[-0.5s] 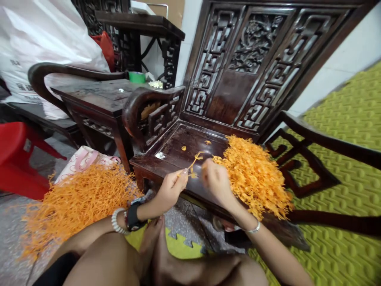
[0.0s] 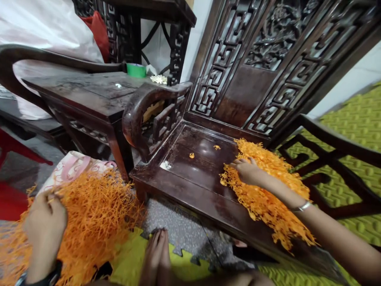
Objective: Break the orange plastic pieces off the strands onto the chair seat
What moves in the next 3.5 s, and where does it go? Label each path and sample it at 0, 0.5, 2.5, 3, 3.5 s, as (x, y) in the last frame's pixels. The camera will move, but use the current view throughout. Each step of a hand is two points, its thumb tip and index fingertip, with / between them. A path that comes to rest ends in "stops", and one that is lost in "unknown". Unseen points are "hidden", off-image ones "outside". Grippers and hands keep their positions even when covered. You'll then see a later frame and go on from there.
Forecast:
left hand: (62, 194)/(65, 198) (160, 237)/(171, 237) outside/(64, 284) outside unknown
right hand: (232, 169)/(224, 167) (216, 164)/(207, 159) (183, 204)/(199, 173) unknown

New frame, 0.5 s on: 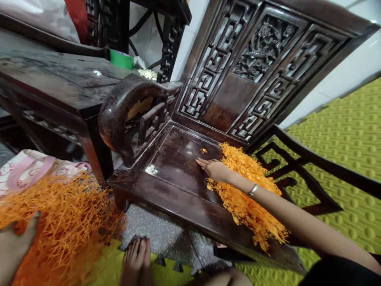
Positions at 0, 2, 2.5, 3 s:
left hand: (142, 249)/(154, 247) outside unknown
right hand: (202, 168)/(194, 162) (170, 214)/(187, 179) unknown

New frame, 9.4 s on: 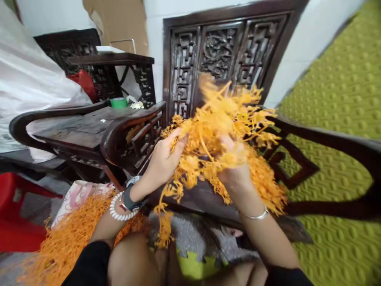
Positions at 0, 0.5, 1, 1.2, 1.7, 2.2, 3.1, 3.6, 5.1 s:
long orange plastic leafy strand: (193, 155) (220, 228) hidden outside outside (188, 236) (175, 195) (229, 267) (202, 271)
orange plastic leafy sprig: (235, 115) outside hidden outside outside outside hidden hidden hidden
left hand: (191, 138)/(190, 142) (211, 191)/(194, 209) unknown
right hand: (217, 124)/(211, 119) outside outside outside outside outside (184, 186)/(172, 153) (274, 209)/(253, 223) unknown

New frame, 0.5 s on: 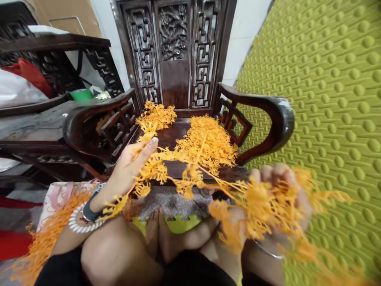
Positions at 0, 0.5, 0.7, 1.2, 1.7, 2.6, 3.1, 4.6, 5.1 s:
long orange plastic leafy strand: (167, 167) (176, 223) (203, 213) (170, 218) (149, 181) (138, 158) (179, 193) (161, 200) (160, 184)
orange plastic leafy sprig: (265, 203) (204, 244) (237, 214) (243, 234) (277, 217) hidden hidden hidden hidden
left hand: (156, 143)/(151, 162) (166, 188)/(181, 186) (196, 242)/(217, 189) (157, 199)/(161, 199) (134, 167)/(136, 167) (125, 129)/(139, 132) (190, 173)/(192, 173) (174, 179)/(171, 195) (165, 161)/(175, 157)
right hand: (292, 172)/(283, 185) (271, 256)/(245, 239) (246, 237)/(231, 196) (259, 247)/(259, 248) (330, 229)/(311, 234) (140, 146)/(133, 127) (206, 150)/(196, 163) unknown

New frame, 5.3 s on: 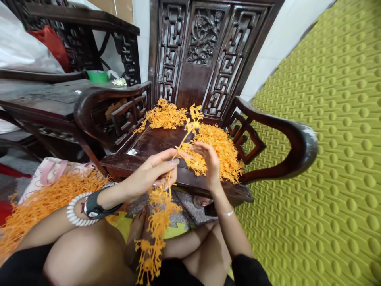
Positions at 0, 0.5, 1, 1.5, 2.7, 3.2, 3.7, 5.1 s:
long orange plastic leafy strand: (168, 183) (190, 214) (195, 222) (194, 231) (212, 232) (178, 207) (164, 181) (156, 256)
left hand: (180, 163)/(188, 162) (209, 190)/(190, 207) (218, 205)/(198, 219) (217, 217)/(200, 229) (215, 240)/(187, 250) (180, 205)/(187, 214) (175, 177)/(176, 193) (178, 227)/(161, 244)
right hand: (203, 158)/(193, 143) (222, 188)/(210, 181) (225, 204)/(212, 198) (236, 214)/(216, 219) (286, 238)/(250, 259) (195, 160)/(191, 168) (179, 159)/(178, 158) unknown

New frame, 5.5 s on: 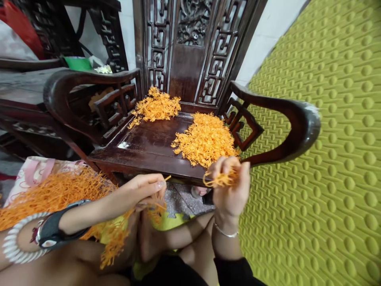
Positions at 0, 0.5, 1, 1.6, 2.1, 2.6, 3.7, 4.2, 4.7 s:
long orange plastic leafy strand: (134, 213) (170, 199) (208, 222) (185, 197) (156, 241) (35, 168) (181, 197) (191, 203) (187, 215)
handful of small orange plastic pieces: (220, 179) (225, 195) (230, 214) (214, 200) (219, 206) (188, 199) (211, 181) (233, 171) (325, 219)
left hand: (166, 184)/(157, 198) (187, 189)/(175, 203) (216, 224)/(188, 238) (197, 184)/(188, 206) (194, 215)/(167, 246) outside/(13, 152) (205, 199)/(190, 198) (205, 201)/(184, 204) (188, 209)/(167, 222)
right hand: (252, 162)/(227, 177) (202, 169)/(188, 190) (277, 182)/(242, 214) (238, 188)/(210, 198) (217, 213)/(215, 231) (197, 180)/(191, 198) (218, 168)/(209, 174) (237, 168)/(224, 174) (341, 197)/(324, 203)

